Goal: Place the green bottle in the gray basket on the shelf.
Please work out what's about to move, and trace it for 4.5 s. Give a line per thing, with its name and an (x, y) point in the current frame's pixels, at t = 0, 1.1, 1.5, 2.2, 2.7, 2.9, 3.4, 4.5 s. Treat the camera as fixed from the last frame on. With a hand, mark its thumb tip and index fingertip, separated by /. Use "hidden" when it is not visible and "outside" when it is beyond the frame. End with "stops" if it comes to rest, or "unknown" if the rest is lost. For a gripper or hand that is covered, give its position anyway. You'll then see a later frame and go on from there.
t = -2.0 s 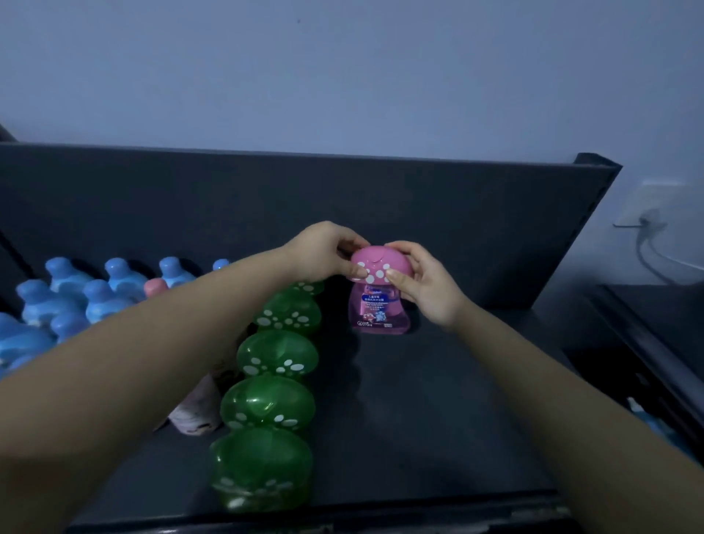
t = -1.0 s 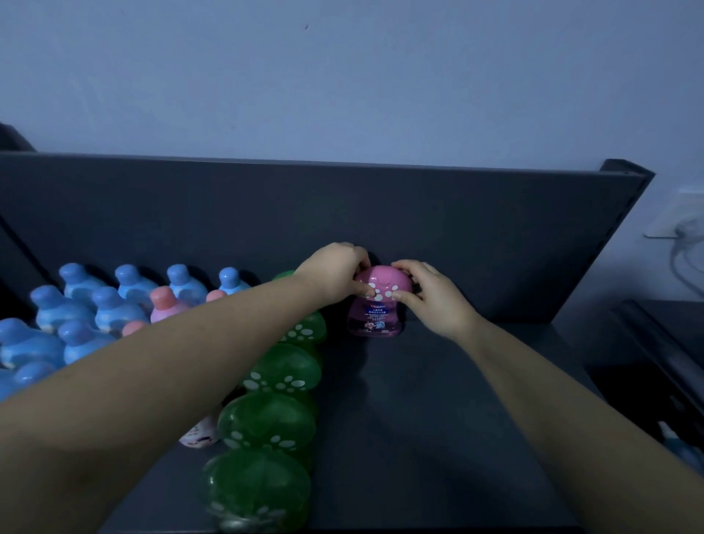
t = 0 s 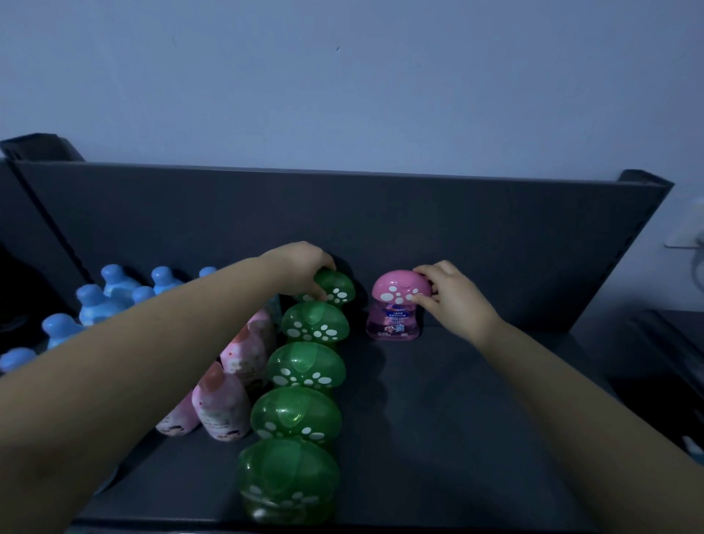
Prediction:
green mushroom-shaped bottle: (306, 368) (306, 368) (306, 368) (309, 365) (315, 355) (317, 353) (302, 371) (302, 371)
green mushroom-shaped bottle: (296, 417) (296, 417) (296, 417) (296, 417) (296, 417) (296, 417) (299, 409) (282, 426)
green mushroom-shaped bottle: (288, 483) (288, 483) (288, 483) (288, 483) (288, 483) (288, 483) (288, 483) (305, 473)
left hand: (325, 299)/(332, 269) (300, 334)/(312, 301) (308, 320)/(313, 286) (286, 368)/(298, 345) (298, 351)/(304, 331) (298, 351)/(305, 326) (272, 425)/(286, 383) (282, 482)/(298, 418)
right hand: (412, 297)/(414, 271) (332, 334)/(333, 304) (341, 319)/(340, 290) (336, 378)/(331, 351) (352, 367)/(340, 341) (353, 364)/(340, 330) (330, 432)/(321, 389) (339, 479)/(337, 428)

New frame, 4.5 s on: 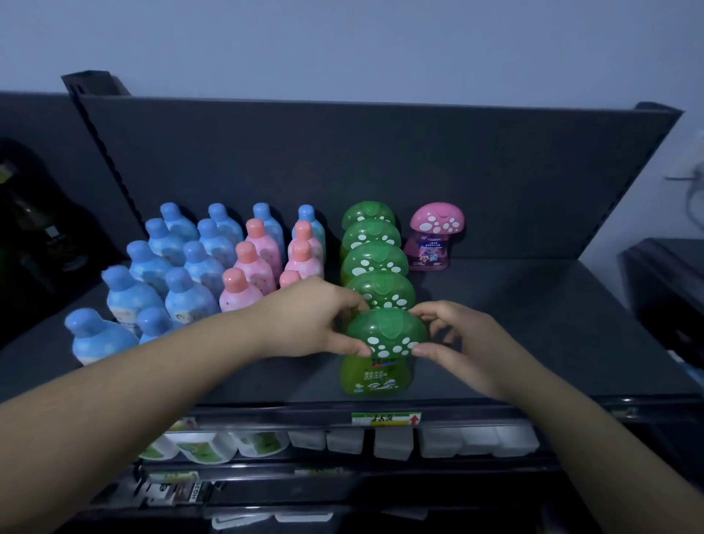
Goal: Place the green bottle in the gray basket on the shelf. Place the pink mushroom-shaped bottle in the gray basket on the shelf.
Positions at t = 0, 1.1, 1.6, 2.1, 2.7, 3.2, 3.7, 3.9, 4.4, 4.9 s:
left hand: (371, 350)/(372, 309) (315, 317)/(315, 252) (222, 321)/(184, 237) outside unknown
right hand: (413, 351)/(406, 315) (395, 356)/(405, 248) (284, 302)/(287, 218) (81, 365)/outside outside outside outside outside outside outside

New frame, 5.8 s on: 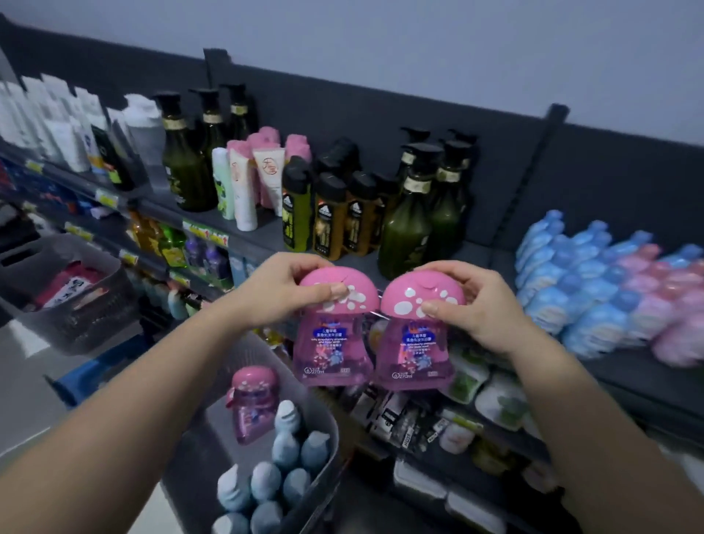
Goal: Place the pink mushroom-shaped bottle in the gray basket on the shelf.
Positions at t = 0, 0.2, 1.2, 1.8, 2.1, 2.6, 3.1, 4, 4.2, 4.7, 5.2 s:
pink mushroom-shaped bottle: (417, 330) (523, 349) outside outside outside outside outside outside outside stops
pink mushroom-shaped bottle: (334, 327) (418, 326) outside outside outside outside outside outside outside outside outside
left hand: (349, 292)/(342, 281) (446, 287)/(433, 280) outside outside outside outside outside outside outside outside outside
right hand: (417, 309)/(419, 272) (522, 327)/(530, 284) outside outside outside outside outside outside outside outside outside

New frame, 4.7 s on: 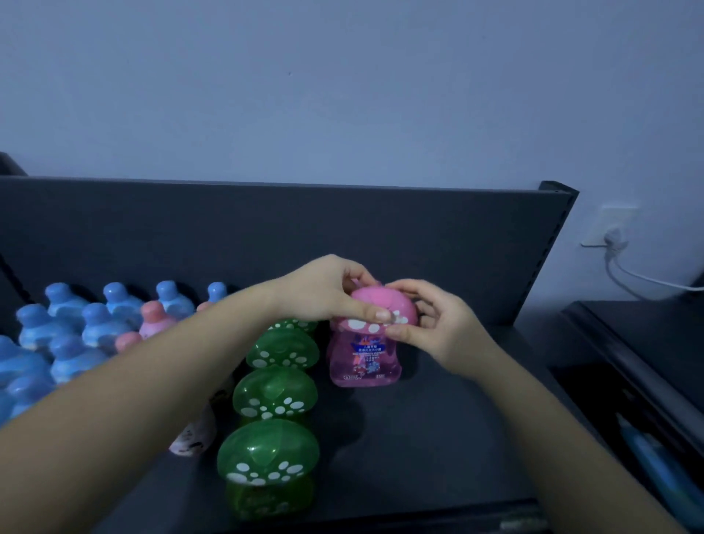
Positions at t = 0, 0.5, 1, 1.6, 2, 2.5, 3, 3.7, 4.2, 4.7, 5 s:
pink mushroom-shaped bottle: (368, 336) (363, 368) (361, 369) (358, 374) (359, 373) (363, 378) (379, 383) (379, 383) hidden hidden hidden
left hand: (389, 316)/(382, 300) (338, 283)/(337, 289) (310, 268)/(312, 281) (304, 269)/(307, 285) (299, 273)/(301, 289) (302, 288)/(299, 295) (252, 311)/(253, 250) outside unknown
right hand: (384, 333)/(386, 290) (378, 369)/(382, 327) (376, 369)/(377, 327) (374, 372)/(374, 329) (376, 371)/(375, 329) (376, 352)/(377, 304) (341, 303)/(338, 239) (100, 337)/(42, 261) outside unknown

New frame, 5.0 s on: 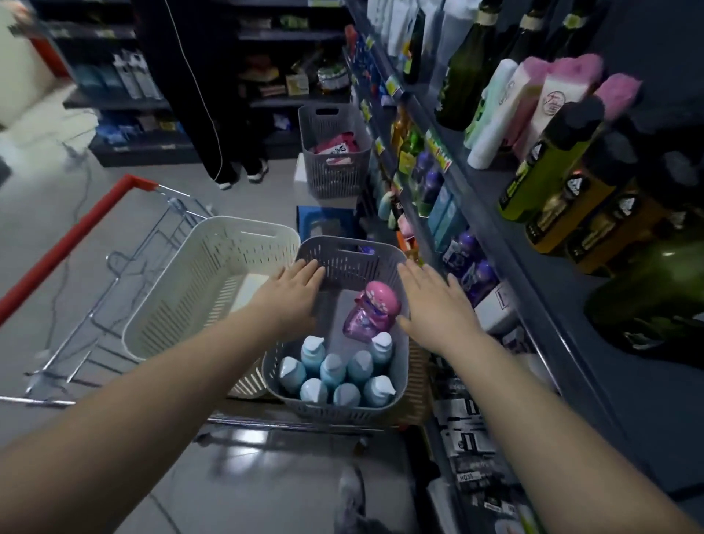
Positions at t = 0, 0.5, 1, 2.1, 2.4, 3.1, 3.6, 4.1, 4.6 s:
pink mushroom-shaped bottle: (375, 306) (375, 306) (377, 304) (380, 308) (369, 310) (373, 320) (370, 319) (369, 322) (366, 314)
pink mushroom-shaped bottle: (359, 326) (359, 326) (359, 326) (351, 299) (350, 300) (352, 310) (342, 294) (338, 305) (343, 302)
left hand: (320, 314)/(324, 260) (340, 297)/(344, 261) (342, 313)/(339, 294) (359, 303)/(340, 294) (362, 304)/(337, 288) (345, 307)/(354, 284) (348, 285)/(336, 279) (339, 298)/(351, 283) (336, 299)/(348, 285)
right hand: (396, 312)/(403, 257) (385, 298)/(394, 264) (374, 321)/(389, 305) (372, 316)/(390, 302) (363, 326)/(380, 310) (370, 315)/(386, 305) (365, 313)/(386, 305) (360, 315)/(386, 310) (362, 313)/(377, 304)

